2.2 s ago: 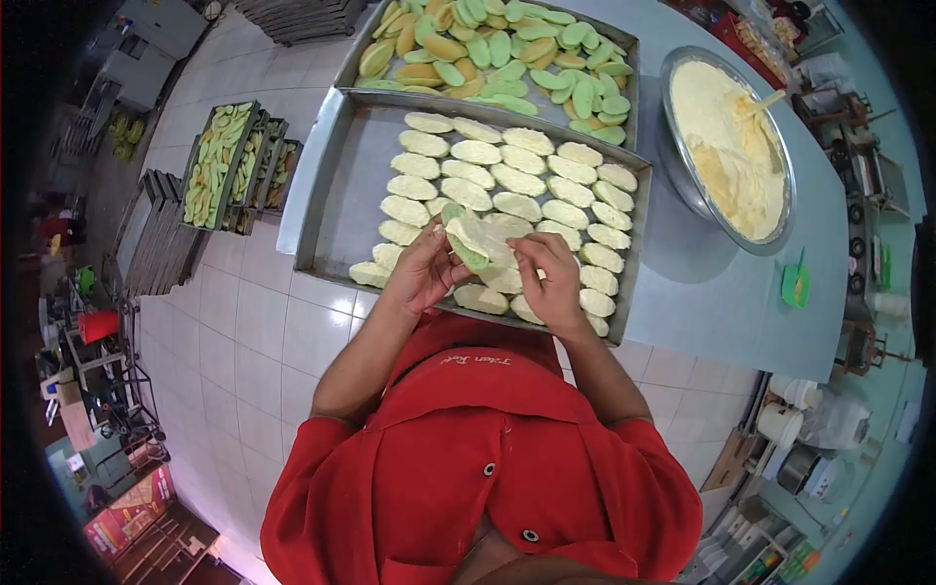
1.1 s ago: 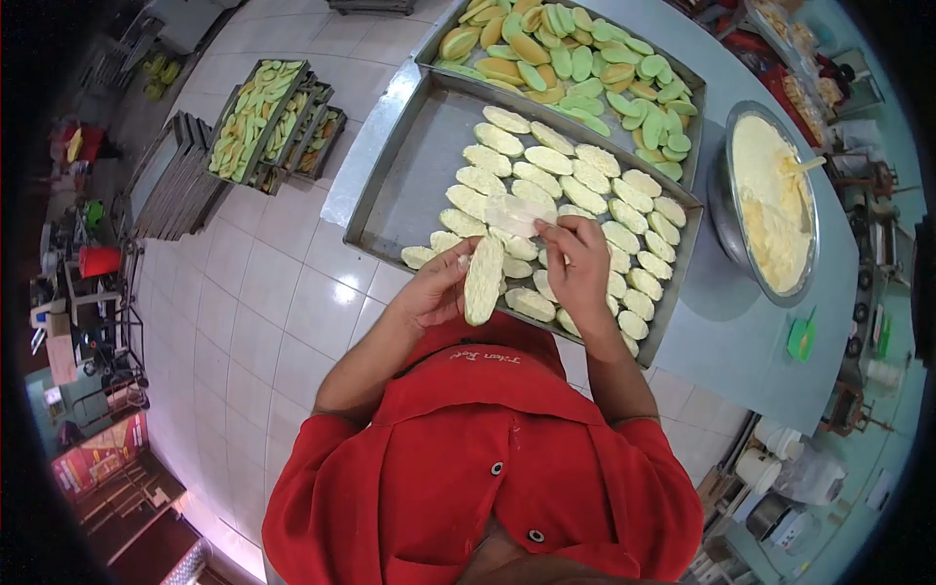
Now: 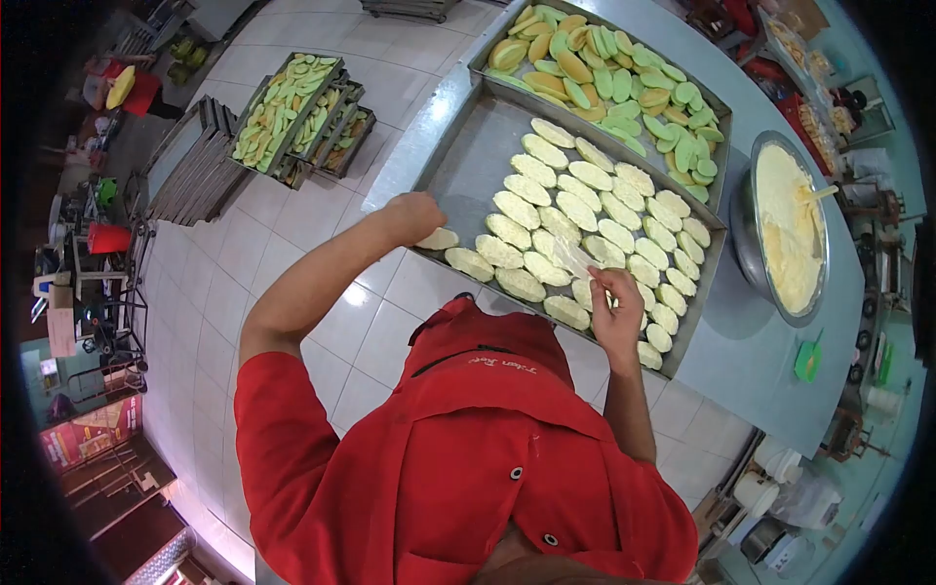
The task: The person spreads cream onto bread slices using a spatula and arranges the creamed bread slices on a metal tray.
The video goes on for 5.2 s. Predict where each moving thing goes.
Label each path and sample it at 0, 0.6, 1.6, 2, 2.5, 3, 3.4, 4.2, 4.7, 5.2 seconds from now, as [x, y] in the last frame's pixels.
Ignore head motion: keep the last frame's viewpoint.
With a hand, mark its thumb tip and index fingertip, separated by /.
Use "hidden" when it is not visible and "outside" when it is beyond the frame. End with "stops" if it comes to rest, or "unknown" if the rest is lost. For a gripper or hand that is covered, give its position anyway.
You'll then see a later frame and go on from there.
clear plastic spatula: [575, 259] [597, 244] [711, 295] [722, 305] [737, 356] [761, 364] [729, 275] [611, 262] [552, 285] [550, 279]
oval green bread slice: hidden hidden hidden hidden hidden [680, 136] [670, 226] [567, 261] [522, 244] [496, 231]
left hand: [419, 228]/[428, 225] [458, 238]/[473, 233] [657, 149]/[642, 148] [635, 135]/[629, 126] [660, 132]/[658, 123] [687, 159]/[672, 136] [670, 204]/[681, 216] [547, 242]/[569, 236] [502, 228]/[522, 226] [471, 221]/[496, 215]
right hand: [598, 284]/[594, 274] [619, 267]/[615, 257] [716, 312]/[715, 305] [728, 328]/[727, 321] [736, 377]/[737, 371] [756, 383]/[757, 378] [733, 300]/[731, 291] [639, 281]/[634, 267] [595, 299]/[583, 286] [593, 297]/[580, 280]

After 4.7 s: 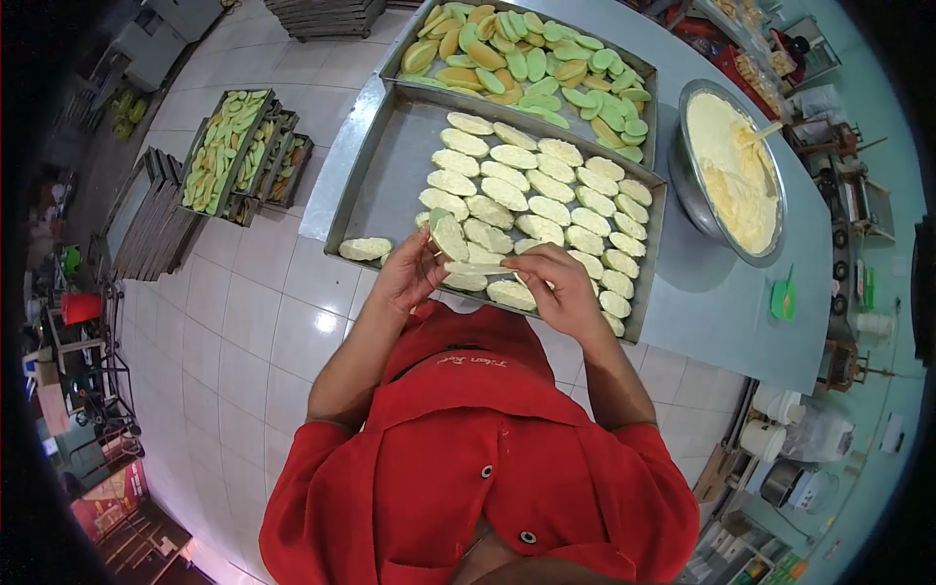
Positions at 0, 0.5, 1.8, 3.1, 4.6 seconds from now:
clear plastic spatula: [477, 268] [473, 262] [548, 246] [738, 249] [543, 206]
oval green bread slice: [448, 235] [421, 228] [386, 221] hidden [397, 225]
oval green bread slice: hidden hidden hidden [556, 121] [537, 230]
left hand: [424, 223]/[446, 218] [394, 222]/[418, 212] [366, 227]/[373, 207] [544, 117]/[552, 110] [509, 216]/[531, 204]
right hand: [525, 274]/[509, 263] [523, 272]/[502, 258] [572, 274]/[567, 261] [745, 278]/[748, 268] [564, 234]/[561, 218]

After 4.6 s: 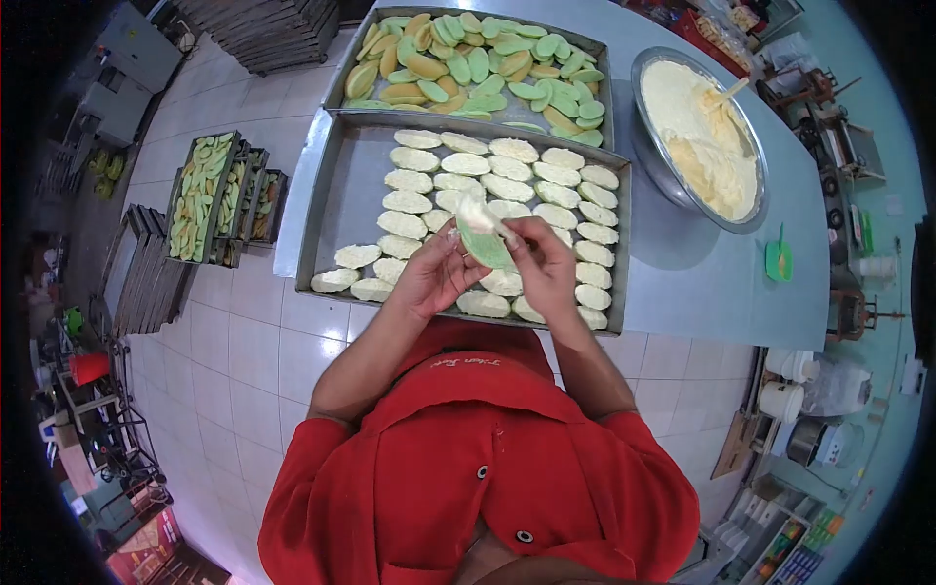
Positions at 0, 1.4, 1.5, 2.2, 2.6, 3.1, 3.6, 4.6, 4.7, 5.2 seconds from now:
clear plastic spatula: [484, 216] [485, 215] [487, 216] [527, 232] [567, 222] [623, 235] [620, 233] [462, 229] [449, 236] [457, 240]
oval green bread slice: [484, 241] [465, 262] [450, 278] [354, 233] stops
oval green bread slice: hidden hidden hidden hidden hidden [495, 86] [512, 81] [429, 253] stops
left hand: [451, 233]/[476, 214] [434, 243]/[461, 227] [426, 266]/[449, 243] [338, 238]/[337, 221] [336, 226]/[336, 209] [483, 99]/[478, 84] [515, 92]/[508, 85] [405, 236]/[432, 225] [411, 238]/[436, 229] [402, 235]/[438, 228]
right hand: [511, 240]/[505, 225] [526, 237]/[510, 223] [525, 236]/[513, 225] [549, 257]/[545, 247] [586, 245]/[582, 236] [637, 255]/[633, 250] [632, 254]/[628, 248] [508, 245]/[493, 230] [497, 250]/[479, 235] [493, 261]/[470, 245]

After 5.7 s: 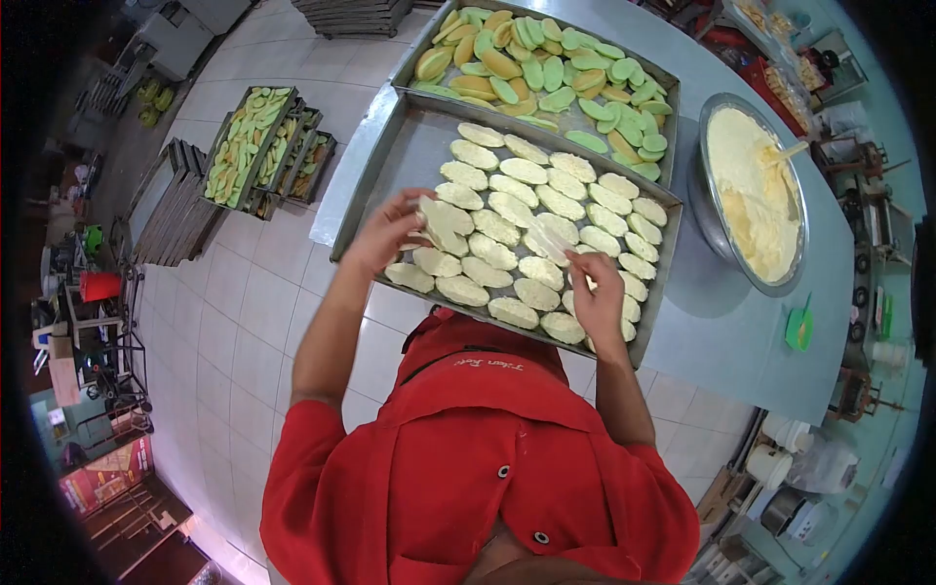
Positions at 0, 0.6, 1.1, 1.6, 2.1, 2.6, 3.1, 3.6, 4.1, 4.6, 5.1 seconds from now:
clear plastic spatula: [550, 243] [562, 259] [621, 255] [674, 284] [611, 253] [491, 253] [481, 258] [504, 241] [577, 242] [604, 244] [652, 250]
oval green bread slice: [437, 222] [408, 196] stops
oval green bread slice: hidden hidden hidden [548, 122] [518, 164] [487, 266] [465, 261] [473, 257] [439, 196] [416, 171] [419, 177]
left hand: [424, 218]/[432, 196] [387, 197]/[396, 179] [435, 143]/[433, 130] [539, 122]/[545, 113] [506, 143]/[531, 143] [458, 249]/[486, 232] [441, 245]/[471, 243] [448, 234]/[482, 233] [424, 194]/[425, 166] [400, 178]/[394, 158] [488, 111]/[479, 103]
right hand: [575, 266]/[569, 256] [583, 286]/[580, 275] [639, 284]/[636, 270] [683, 311]/[684, 298] [628, 279]/[626, 267] [525, 278]/[516, 263] [520, 276]/[506, 260] [529, 270]/[514, 250] [600, 267]/[596, 256] [624, 273]/[620, 261] [664, 278]/[663, 268]

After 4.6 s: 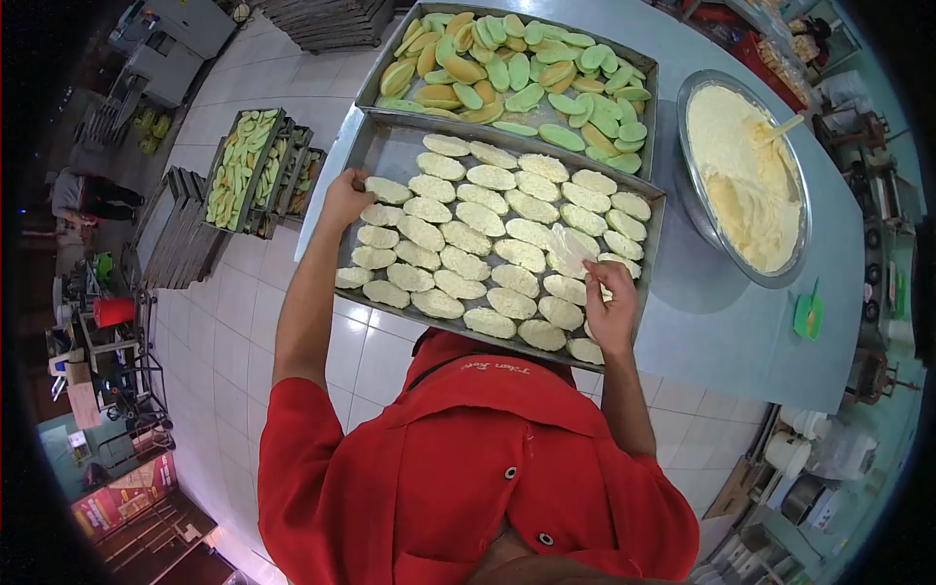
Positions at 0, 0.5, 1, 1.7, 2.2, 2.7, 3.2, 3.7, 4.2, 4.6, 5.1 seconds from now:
clear plastic spatula: [572, 249] [626, 250] [688, 310] [715, 311] [707, 288] [593, 264] [481, 256] [485, 253] [462, 261] [448, 281] [458, 228]
oval green bread slice: [562, 137] [562, 137] [562, 137] [553, 138] [554, 99] [500, 212] [470, 265] [442, 263] [442, 252] [415, 243] [438, 274]
left hand: [372, 196]/[365, 178] [442, 123]/[433, 116] [567, 127]/[569, 122] [538, 131]/[551, 119] [553, 104]/[553, 104] [482, 190]/[518, 192] [443, 251]/[467, 241] [417, 248]/[443, 238] [414, 241]/[436, 230] [387, 235]/[410, 226] [410, 252]/[439, 236]
right hand: [596, 277]/[590, 266] [642, 280]/[640, 269] [694, 337]/[697, 328] [720, 337]/[724, 327] [713, 318]/[715, 306] [607, 286]/[605, 277] [502, 275]/[496, 261] [533, 266]/[517, 253] [508, 281]/[490, 265] [498, 292]/[476, 278] [496, 254]/[482, 241]

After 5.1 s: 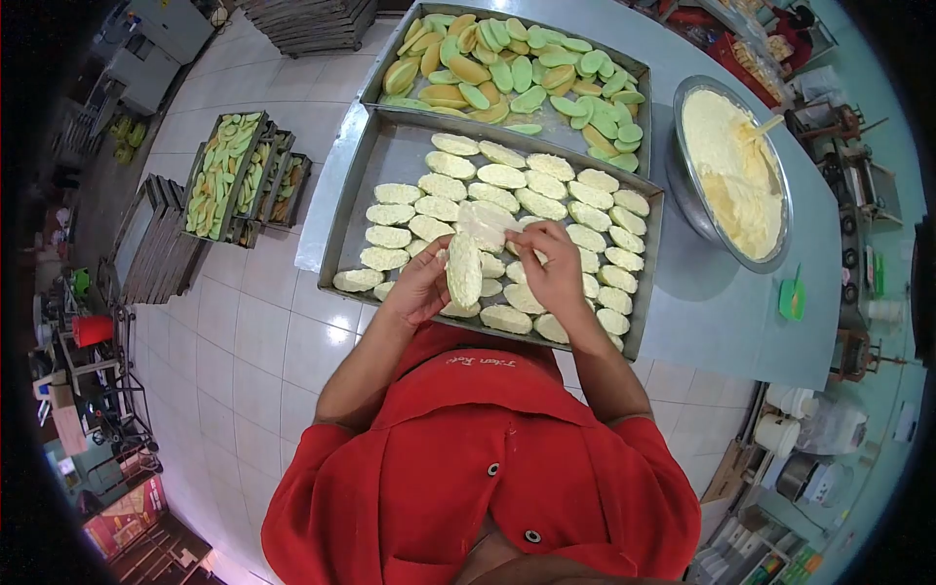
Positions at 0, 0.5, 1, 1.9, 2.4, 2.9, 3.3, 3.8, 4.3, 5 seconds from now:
clear plastic spatula: [487, 224] [547, 239] [593, 247] [751, 262] [725, 179] [724, 202] [560, 227] [519, 232] [492, 255] [561, 215]
oval green bread slice: [464, 271] [396, 161] [401, 171] stops
oval green bread slice: [528, 99] [528, 99] [528, 99] [566, 109] [506, 112] [449, 217] [515, 238] [467, 237] [464, 230] [439, 185]
left hand: [438, 248]/[462, 233] [387, 164]/[385, 144] [381, 179]/[381, 165] [565, 106]/[582, 103] [536, 118]/[528, 106] [451, 204]/[466, 195] [497, 227]/[521, 216] [443, 225]/[466, 211] [441, 216]/[465, 207] [425, 176]/[431, 159]
right hand: [525, 249]/[512, 236] [572, 271]/[568, 260] [610, 279]/[608, 270] [755, 288]/[759, 278] [745, 205]/[740, 192] [740, 214]/[735, 206] [583, 251]/[583, 236] [561, 249]/[545, 234] [531, 269]/[518, 255] [588, 238]/[584, 229]

